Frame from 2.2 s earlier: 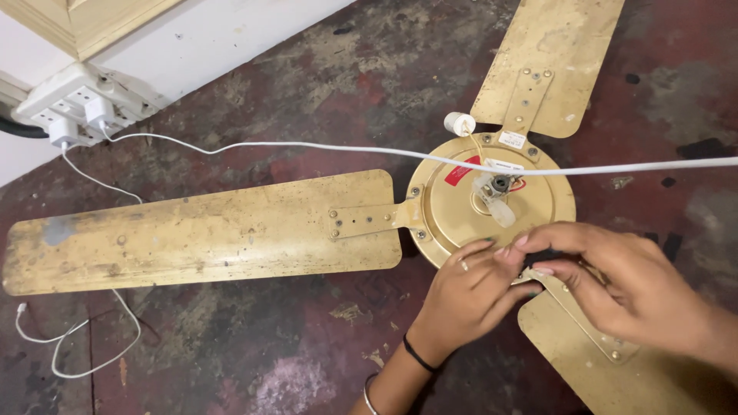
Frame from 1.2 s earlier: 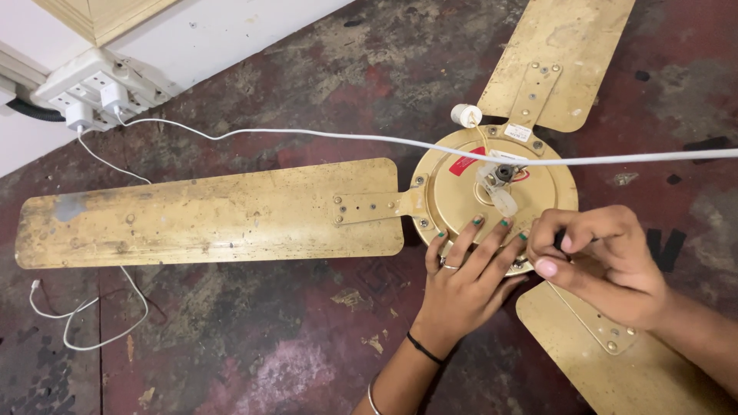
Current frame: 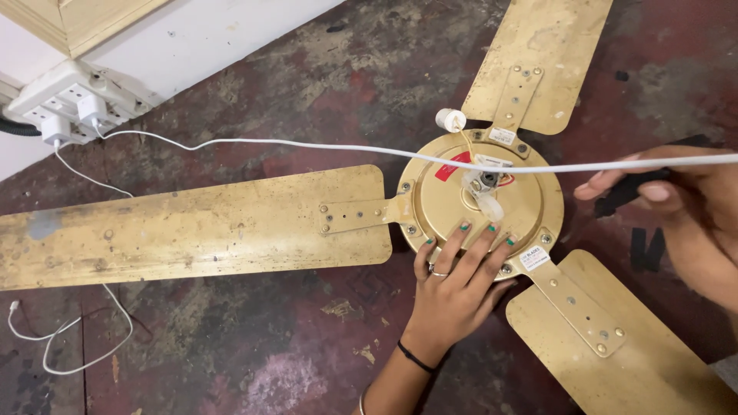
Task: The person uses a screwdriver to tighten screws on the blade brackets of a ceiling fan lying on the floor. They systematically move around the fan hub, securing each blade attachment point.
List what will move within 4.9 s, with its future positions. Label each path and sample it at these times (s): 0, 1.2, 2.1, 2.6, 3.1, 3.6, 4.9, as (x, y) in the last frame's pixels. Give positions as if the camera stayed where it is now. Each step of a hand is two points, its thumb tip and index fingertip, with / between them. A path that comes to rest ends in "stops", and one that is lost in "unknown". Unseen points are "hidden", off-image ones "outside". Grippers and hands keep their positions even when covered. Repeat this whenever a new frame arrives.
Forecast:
black-handled screwdriver: (611, 202) (584, 205) (573, 214) (577, 204) (573, 200) (607, 208) (442, 192)
right hand: (654, 173)/(624, 171) (613, 195)/(589, 174) (610, 216)/(580, 209) (605, 195)/(582, 178) (569, 211)/(564, 168) (596, 215)/(598, 201) (445, 198)/(455, 159)

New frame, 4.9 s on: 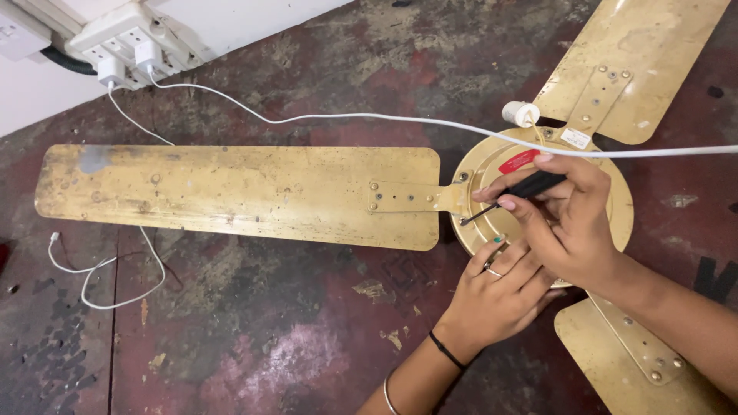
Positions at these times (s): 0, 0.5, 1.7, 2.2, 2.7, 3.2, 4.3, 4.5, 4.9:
black-handled screwdriver: (515, 191) (512, 187) (500, 152) (498, 142) (498, 141) (491, 149) (500, 141) (507, 126) (494, 158)
left hand: (557, 288)/(555, 262) (558, 289)/(555, 261) (559, 291)/(567, 252) (555, 289)/(572, 250) (557, 289)/(571, 250) (557, 290)/(568, 250) (367, 230)/(359, 231) (380, 225)/(378, 206) (390, 223)/(395, 207)
right hand: (515, 198)/(541, 157) (525, 194)/(539, 145) (516, 144)/(519, 101) (505, 131)/(513, 96) (506, 130)/(506, 93) (514, 136)/(497, 120) (492, 146)/(505, 104) (504, 127)/(528, 63) (491, 168)/(485, 114)

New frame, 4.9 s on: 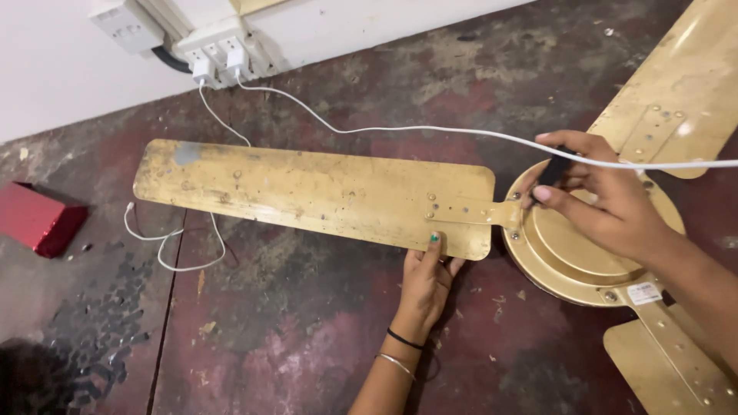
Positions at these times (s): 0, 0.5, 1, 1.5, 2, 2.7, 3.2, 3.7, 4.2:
black-handled screwdriver: (547, 181) (548, 188) (547, 180) (571, 186) (573, 185) (547, 217) (545, 213) (559, 225) (580, 229)
right hand: (543, 191)/(542, 141) (548, 191)/(550, 143) (539, 181)/(555, 129) (571, 177)/(613, 130) (571, 172)/(608, 126) (566, 223)/(545, 199) (559, 216)/(547, 193) (613, 220)/(582, 205) (594, 243)/(621, 245)

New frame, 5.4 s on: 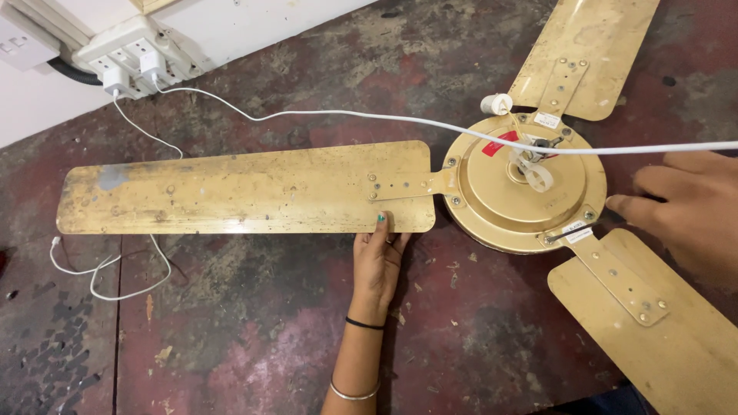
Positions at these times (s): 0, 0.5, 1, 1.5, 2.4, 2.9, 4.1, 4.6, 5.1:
black-handled screwdriver: (607, 219) (604, 216) (604, 216) (599, 214) (604, 228) (487, 132) (494, 131) (495, 127) (489, 130)
right hand: (635, 228)/(611, 197) (643, 223)/(608, 196) (632, 239)/(605, 198) (625, 237)/(602, 201) (608, 245)/(612, 226) (528, 140)/(495, 119) (532, 136)/(488, 120) (542, 136)/(499, 113) (526, 143)/(483, 126)

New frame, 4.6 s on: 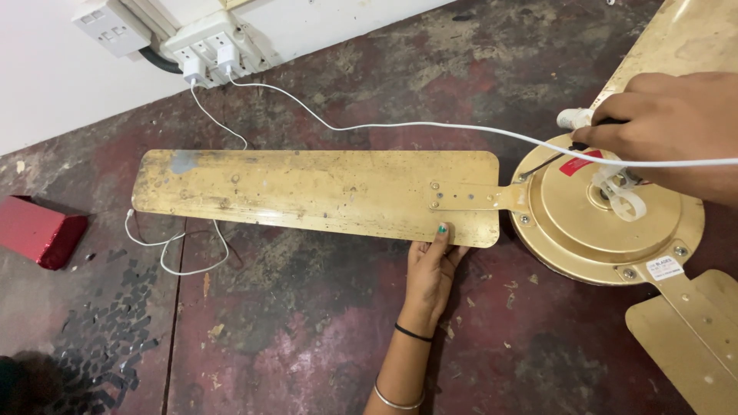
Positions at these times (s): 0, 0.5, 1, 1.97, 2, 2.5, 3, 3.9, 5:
black-handled screwdriver: (574, 148) (569, 151) (569, 150) outside outside outside outside outside (728, 134)
left hand: (442, 225)/(446, 214) (441, 225)/(448, 216) (444, 225)/(452, 216) (436, 227)/(441, 228) stops
right hand: (631, 162)/(581, 133) (613, 169)/(562, 146) (608, 154)/(553, 138) outside outside outside outside outside outside/(737, 131)

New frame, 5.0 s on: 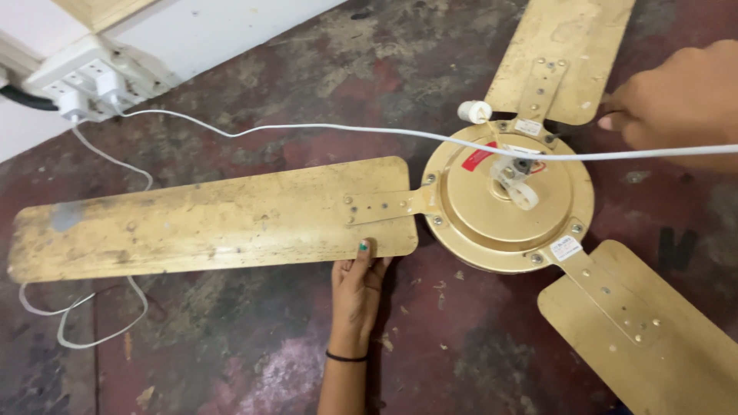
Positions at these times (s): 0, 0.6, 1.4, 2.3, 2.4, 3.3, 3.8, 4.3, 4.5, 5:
black-handled screwdriver: (605, 113) (550, 110) (550, 104) (549, 107) (551, 108) (551, 181) (470, 207) (443, 197) (445, 197) (456, 192)
right hand: (619, 123)/(613, 109) (583, 112)/(563, 100) (590, 104)/(559, 90) (572, 112)/(561, 98) (567, 115)/(578, 108) (577, 188)/(561, 169) (502, 213)/(481, 200) (448, 190)/(412, 166) (442, 204)/(413, 162) (462, 198)/(441, 174)

